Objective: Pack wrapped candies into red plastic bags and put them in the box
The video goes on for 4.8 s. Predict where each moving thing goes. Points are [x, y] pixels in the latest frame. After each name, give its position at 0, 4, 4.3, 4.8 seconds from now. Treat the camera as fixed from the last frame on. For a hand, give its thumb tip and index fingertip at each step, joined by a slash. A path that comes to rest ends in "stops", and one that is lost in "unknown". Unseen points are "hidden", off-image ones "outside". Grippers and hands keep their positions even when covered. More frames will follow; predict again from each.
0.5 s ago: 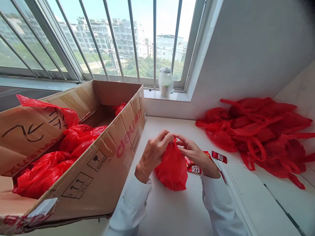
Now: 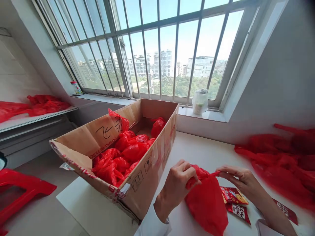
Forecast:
left hand: [198, 182]/[194, 183] [186, 171]/[188, 179] [189, 168]/[192, 168] [202, 171]/[204, 169]

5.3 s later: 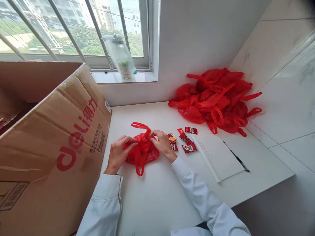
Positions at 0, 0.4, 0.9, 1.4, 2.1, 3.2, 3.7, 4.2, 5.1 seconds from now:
red plastic bag of candies with loop handles: [142, 150] [140, 143] [140, 148] [137, 146] [140, 145] [137, 157] [145, 164] [141, 158] [143, 150]
left hand: [136, 143]/[136, 143] [116, 140]/[116, 141] [131, 143]/[135, 140] [110, 145]/[107, 134] [122, 149]/[121, 151] [128, 176]/[127, 142] [126, 191]/[122, 158] [123, 165]/[122, 141] [114, 168]/[115, 143]
right hand: [151, 138]/[149, 140] [166, 135]/[164, 135] [149, 139]/[144, 139] [160, 133]/[160, 133] [164, 138]/[165, 137] [148, 156]/[139, 160] [167, 168]/[158, 160] [158, 162]/[148, 170] [154, 148]/[149, 142]

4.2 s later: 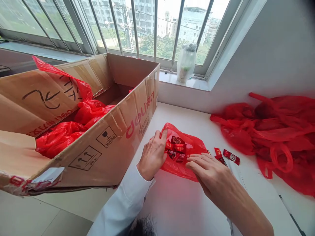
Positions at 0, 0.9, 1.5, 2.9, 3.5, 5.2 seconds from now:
red plastic bag of candies with loop handles: [181, 153] [181, 146] [181, 153] [180, 151] [181, 154] [182, 153]
left hand: [161, 150]/[168, 130] [157, 148]/[163, 129] [157, 154]/[168, 140] [154, 157]/[166, 146] [153, 163]/[170, 138] [161, 162]/[172, 148]
right hand: [199, 165]/[186, 167] [189, 150]/[185, 141] [178, 151]/[175, 153] unknown

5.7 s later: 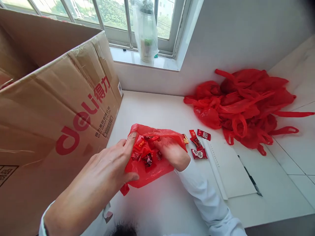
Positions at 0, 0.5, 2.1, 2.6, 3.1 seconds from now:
right hand: [157, 143]/[147, 141] [167, 139]/[168, 143] [156, 142]/[147, 139] [155, 137]/[151, 136] [159, 136]/[151, 135]

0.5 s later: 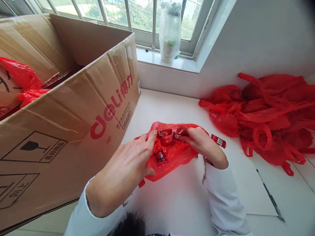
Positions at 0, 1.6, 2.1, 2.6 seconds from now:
right hand: [182, 137]/[182, 141] [169, 139]/[161, 135] [170, 133]/[166, 133] [175, 133]/[167, 131]

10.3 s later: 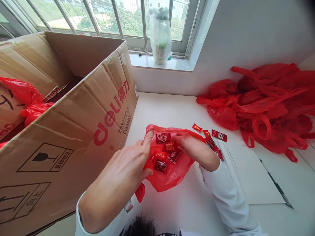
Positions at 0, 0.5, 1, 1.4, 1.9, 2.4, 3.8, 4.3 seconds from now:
red plastic bag of candies with loop handles: [171, 157] [169, 156] [169, 158] [173, 151] [173, 151] [173, 151] [163, 163] [166, 158]
dark red wrapped candy: hidden hidden hidden [180, 147] [173, 152] [172, 156] hidden hidden
left hand: [148, 163]/[156, 140] [144, 166]/[156, 145] [149, 153]/[162, 136] [173, 155]/[183, 145] unknown

